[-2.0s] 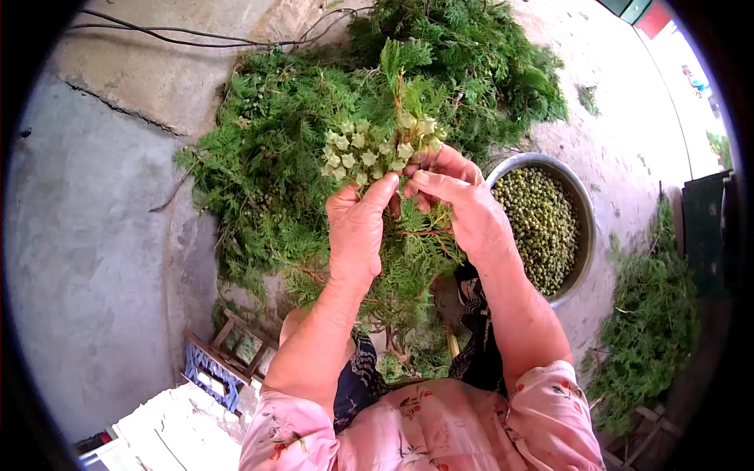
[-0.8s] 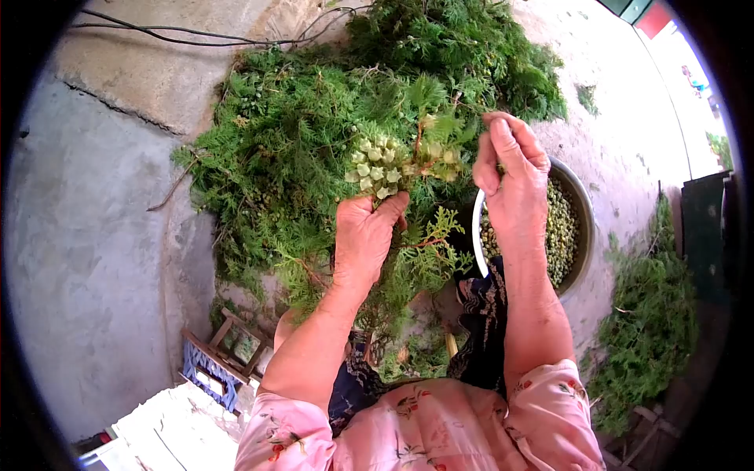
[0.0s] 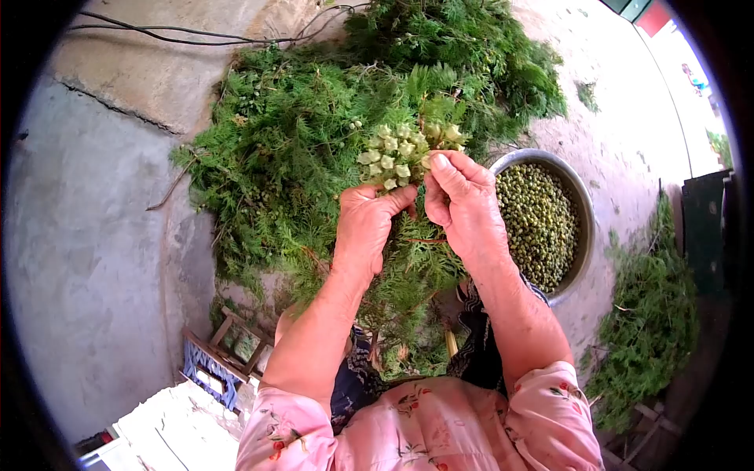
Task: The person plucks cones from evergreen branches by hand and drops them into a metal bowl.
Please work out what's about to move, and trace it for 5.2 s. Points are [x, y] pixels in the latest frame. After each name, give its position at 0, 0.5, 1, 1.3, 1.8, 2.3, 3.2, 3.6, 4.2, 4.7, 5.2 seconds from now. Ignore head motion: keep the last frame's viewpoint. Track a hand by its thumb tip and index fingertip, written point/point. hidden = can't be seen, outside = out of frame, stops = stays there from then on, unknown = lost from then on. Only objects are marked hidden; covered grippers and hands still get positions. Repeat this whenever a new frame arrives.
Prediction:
evergreen branch with cones: [412, 177] [405, 178] [407, 180] [398, 176] [399, 175] [402, 175] [401, 174] [400, 175] [413, 186] [442, 200] [438, 202]
handful of green cones: hidden hidden [425, 162] hidden hidden hidden [441, 189] [467, 181] [500, 170] [585, 188] hidden
left hand: [415, 187]/[415, 190] [408, 184]/[408, 179] [410, 189]/[415, 181] [403, 189]/[406, 185] [407, 191]/[410, 184] [407, 185]/[411, 181] [393, 173]/[394, 172] [400, 183]/[396, 179] [404, 181]/[397, 183] [431, 201]/[432, 189] [428, 202]/[423, 185]
right hand: [440, 155]/[426, 163] [422, 170]/[417, 168] [440, 153]/[430, 160] [406, 184]/[403, 171] [418, 170]/[412, 176] [407, 183]/[406, 177] [438, 154]/[425, 148] [418, 169]/[407, 159] [503, 144]/[492, 142] [601, 184]/[588, 187] [575, 190]/[585, 182]

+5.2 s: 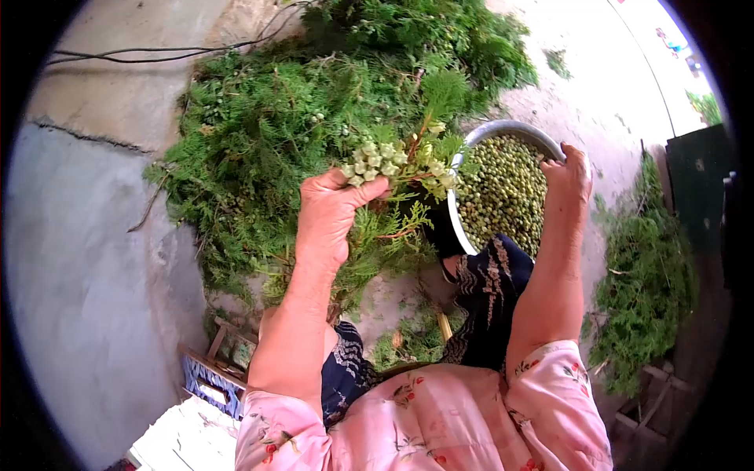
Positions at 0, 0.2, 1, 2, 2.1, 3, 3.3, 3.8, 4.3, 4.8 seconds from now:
evergreen branch with cones: [395, 183] [391, 180] [352, 169] [340, 165] [341, 165] [356, 165] [353, 165] [351, 164] stops
handful of green cones: hidden hidden hidden hidden [359, 154] [386, 145] [385, 151] [383, 161] [366, 164] [373, 168]
left hand: [384, 184]/[378, 167] [381, 182]/[376, 166] [354, 177]/[347, 168] [338, 167]/[334, 162] [339, 167]/[336, 164] [352, 174]/[344, 168] [360, 180]/[353, 172] [357, 174]/[352, 171] [345, 187]/[353, 182] [350, 180]/[351, 176]
right hand: [548, 154]/[558, 146] [520, 101]/[513, 88] [367, 150]/[364, 153] [351, 154]/[349, 149] [352, 161]/[350, 152] [390, 125]/[383, 128] [372, 141]/[364, 132] [381, 124]/[372, 133] [344, 180]/[344, 162] [358, 152]/[353, 147]

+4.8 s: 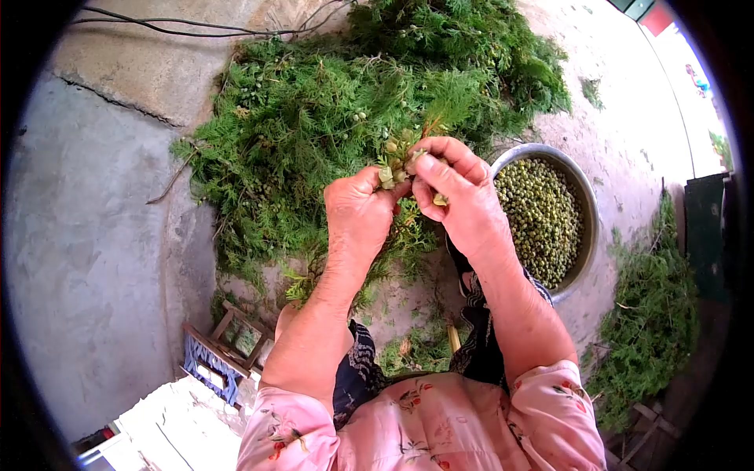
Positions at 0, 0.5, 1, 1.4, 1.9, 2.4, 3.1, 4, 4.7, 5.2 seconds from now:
evergreen branch with cones: [404, 167] [401, 160] [402, 168] [402, 173] [401, 169] [431, 169] [444, 175] [439, 186] [437, 176] [449, 189]
handful of green cones: [431, 179] [416, 175] [414, 176] [428, 187] [405, 186] [440, 195] [452, 193] hidden hidden hidden
left hand: [401, 186]/[403, 182] [384, 184]/[386, 188] [396, 187]/[396, 189] [400, 188]/[405, 188] [388, 188]/[391, 180] [410, 190]/[415, 187] [421, 196]/[421, 203] [424, 172]/[422, 168] [429, 180]/[424, 175] [449, 193]/[447, 177]
right hand: [420, 161]/[413, 155] [394, 181]/[401, 166] [404, 186]/[401, 162] [410, 179]/[405, 174] [395, 194]/[390, 176] [423, 200]/[420, 191] [451, 191]/[453, 179] [598, 173]/[588, 173] [488, 154]/[488, 136] [486, 151]/[489, 155]

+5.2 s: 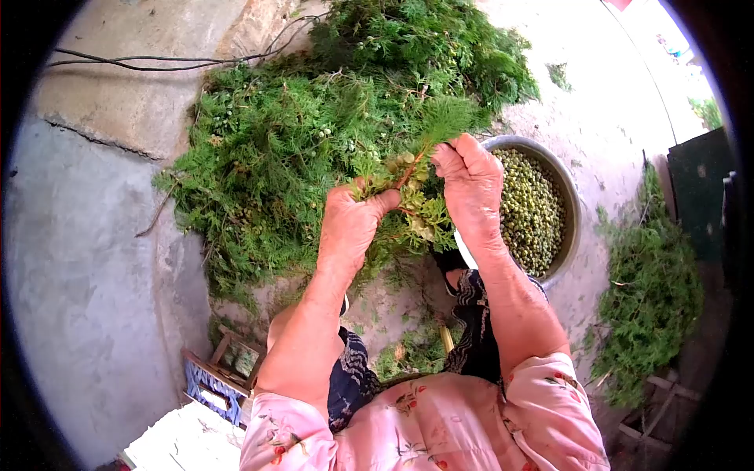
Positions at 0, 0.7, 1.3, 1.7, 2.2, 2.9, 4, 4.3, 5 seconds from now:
evergreen branch with cones: [401, 191] [366, 191] [408, 173] [434, 183] [403, 180] [395, 178] [366, 178] [359, 179] [390, 191]
handful of green cones: hidden [465, 169] hidden hidden hidden hidden [423, 173] [436, 166] hidden
left hand: [400, 195]/[398, 180] [361, 177]/[361, 175] [390, 192]/[390, 197] [414, 194]/[411, 190] [396, 183]/[385, 171] [399, 176]/[386, 164] [374, 183]/[356, 169] [367, 185]/[347, 169] [393, 202]/[377, 175]
right hand: [433, 149]/[438, 153] [461, 140]/[459, 131] [397, 197]/[392, 175] [424, 192]/[421, 179] [504, 144]/[501, 130] [461, 158]/[452, 152] [398, 177]/[404, 171] [447, 154]/[435, 151] [410, 187]/[404, 165]

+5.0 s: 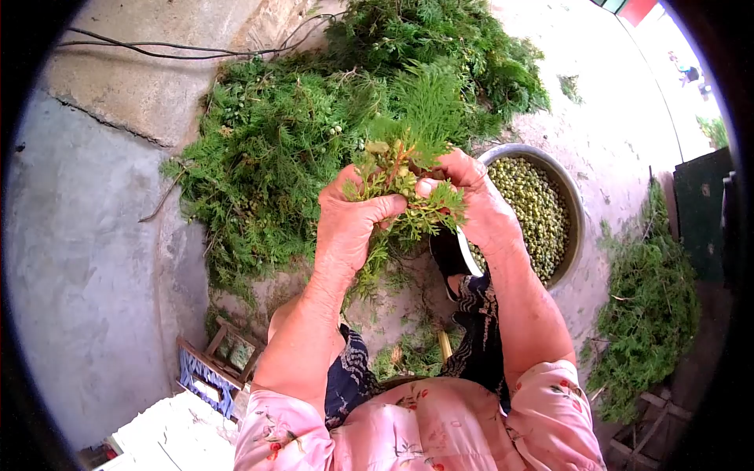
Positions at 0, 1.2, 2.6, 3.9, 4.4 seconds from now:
evergreen branch with cones: [401, 188] [393, 189] [392, 184] [387, 185] [370, 182]
handful of green cones: hidden hidden hidden [432, 177] [451, 178]
left hand: [402, 200]/[388, 173] [396, 202]/[385, 172] [402, 194]/[397, 180] [403, 195]/[395, 193] [382, 186]/[379, 190]
right hand: [421, 186]/[415, 164] [420, 187]/[407, 171] [430, 162]/[429, 149] [426, 162]/[426, 158] [448, 154]/[444, 149]

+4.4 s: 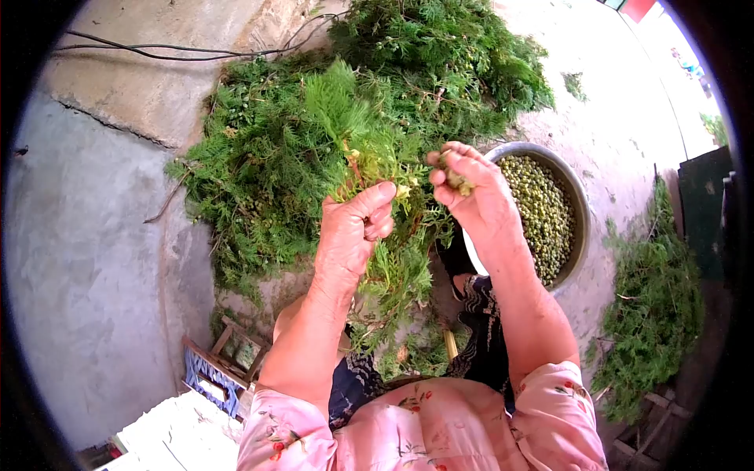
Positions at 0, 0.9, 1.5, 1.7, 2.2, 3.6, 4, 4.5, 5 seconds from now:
evergreen branch with cones: [375, 183] [367, 178] [377, 189] [384, 189] [418, 210] [366, 268] [375, 274] [380, 292] [374, 342]
handful of green cones: [456, 178] [419, 186] [539, 182] [548, 193] hidden hidden hidden hidden hidden
left hand: [387, 187]/[384, 191] [379, 182]/[372, 200] [370, 172]/[374, 176] [384, 178]/[384, 176] [410, 204]/[407, 193] [376, 283]/[367, 270] [378, 287]/[376, 277] [377, 304]/[365, 290] [361, 339]/[371, 334]
right hand: [453, 154]/[449, 148] [410, 194]/[396, 180] [536, 160]/[533, 160] [550, 168]/[553, 167] [571, 185]/[568, 180] [476, 216]/[474, 207] [515, 208]/[512, 208] [539, 220]/[535, 218] [475, 320]/[471, 309]

